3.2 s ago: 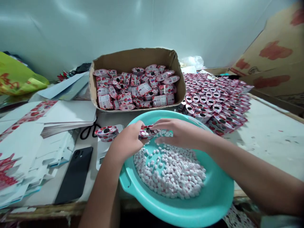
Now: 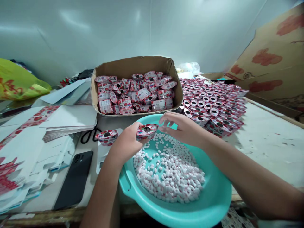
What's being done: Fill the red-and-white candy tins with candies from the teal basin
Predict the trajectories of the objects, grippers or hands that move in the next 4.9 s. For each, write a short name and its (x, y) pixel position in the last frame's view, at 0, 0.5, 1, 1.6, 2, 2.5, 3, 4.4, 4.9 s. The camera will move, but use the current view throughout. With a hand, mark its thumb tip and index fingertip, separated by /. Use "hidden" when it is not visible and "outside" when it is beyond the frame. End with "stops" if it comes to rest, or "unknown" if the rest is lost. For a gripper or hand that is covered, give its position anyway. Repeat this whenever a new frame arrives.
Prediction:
red-and-white candy tin: (147, 131) (149, 132) (154, 134) (154, 134) (146, 129) (147, 127) (143, 117) hidden (140, 97)
red-and-white candy tin: (107, 137) (107, 137) (107, 137) (107, 137) (107, 137) (107, 137) (134, 124) (128, 128) (136, 133)
left hand: (147, 138)/(147, 131) (151, 140)/(150, 131) (155, 143)/(154, 133) (154, 141)/(153, 132) (149, 134)/(147, 125) (148, 132)/(146, 124) (124, 128)/(117, 113) (131, 134)/(125, 120) (137, 138)/(139, 126)
right hand: (160, 128)/(160, 126) (159, 135)/(154, 124) (157, 144)/(151, 129) (158, 143)/(151, 130) (159, 137)/(150, 124) (158, 134)/(154, 128) (137, 125)/(137, 118) unknown

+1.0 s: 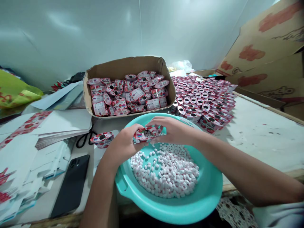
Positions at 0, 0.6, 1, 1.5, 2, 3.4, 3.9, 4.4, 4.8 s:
red-and-white candy tin: (148, 133) (147, 133) (140, 128) (141, 127) (135, 117) hidden (133, 97) (134, 104) (134, 105)
red-and-white candy tin: (102, 139) (102, 139) (102, 139) (102, 139) (128, 124) (122, 129) (131, 133) (136, 121) (138, 124)
left hand: (149, 142)/(147, 132) (148, 140)/(147, 131) (143, 134)/(140, 125) (142, 132)/(140, 124) (117, 130)/(110, 115) (125, 135)/(118, 121) (131, 138)/(132, 127) (139, 127)/(136, 115) (134, 129)/(138, 117)
right hand: (151, 142)/(144, 128) (151, 141)/(144, 130) (152, 136)/(143, 123) (151, 133)/(147, 128) (130, 125)/(130, 119) unknown

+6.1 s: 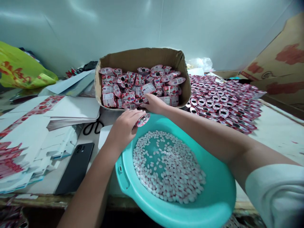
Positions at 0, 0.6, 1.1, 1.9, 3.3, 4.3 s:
left hand: (138, 125)/(147, 114) (137, 124)/(147, 112) (138, 125)/(147, 115) (139, 121)/(145, 108) (134, 125)/(144, 112) (135, 124)/(144, 113)

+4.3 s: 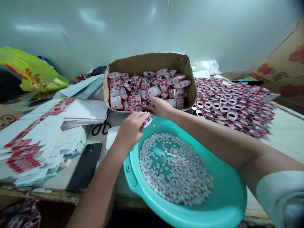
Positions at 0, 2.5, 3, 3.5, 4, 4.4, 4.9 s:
red-and-white candy tin: (147, 121) (114, 130) stops
left hand: (141, 125)/(151, 115) (114, 117)/(110, 125) (114, 117)/(110, 126) (148, 139)/(143, 138) (142, 159)/(151, 160) (145, 160)/(145, 163) (147, 162)/(145, 162)

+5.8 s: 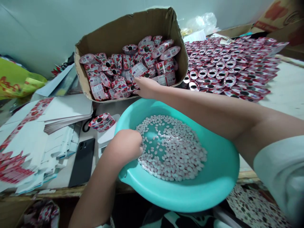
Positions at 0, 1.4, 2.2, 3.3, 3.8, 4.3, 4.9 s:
left hand: (138, 147)/(138, 148) (139, 148)/(138, 150) (139, 149)/(137, 149) (83, 112)/(88, 111) (91, 114)/(94, 114) (95, 118)/(97, 120) (146, 145)/(150, 137)

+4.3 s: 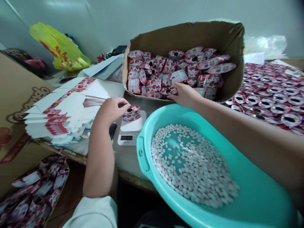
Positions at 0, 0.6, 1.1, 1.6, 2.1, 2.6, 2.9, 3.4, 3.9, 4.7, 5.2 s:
left hand: (130, 106)/(130, 108) (181, 149)/(184, 143) (168, 169)/(164, 170) (169, 173)/(162, 169) (169, 166)/(165, 161) (161, 167)/(163, 171) (162, 170)/(164, 173) (163, 172)/(163, 173) (172, 161)/(176, 165) (125, 101)/(126, 102) (124, 101)/(124, 101)

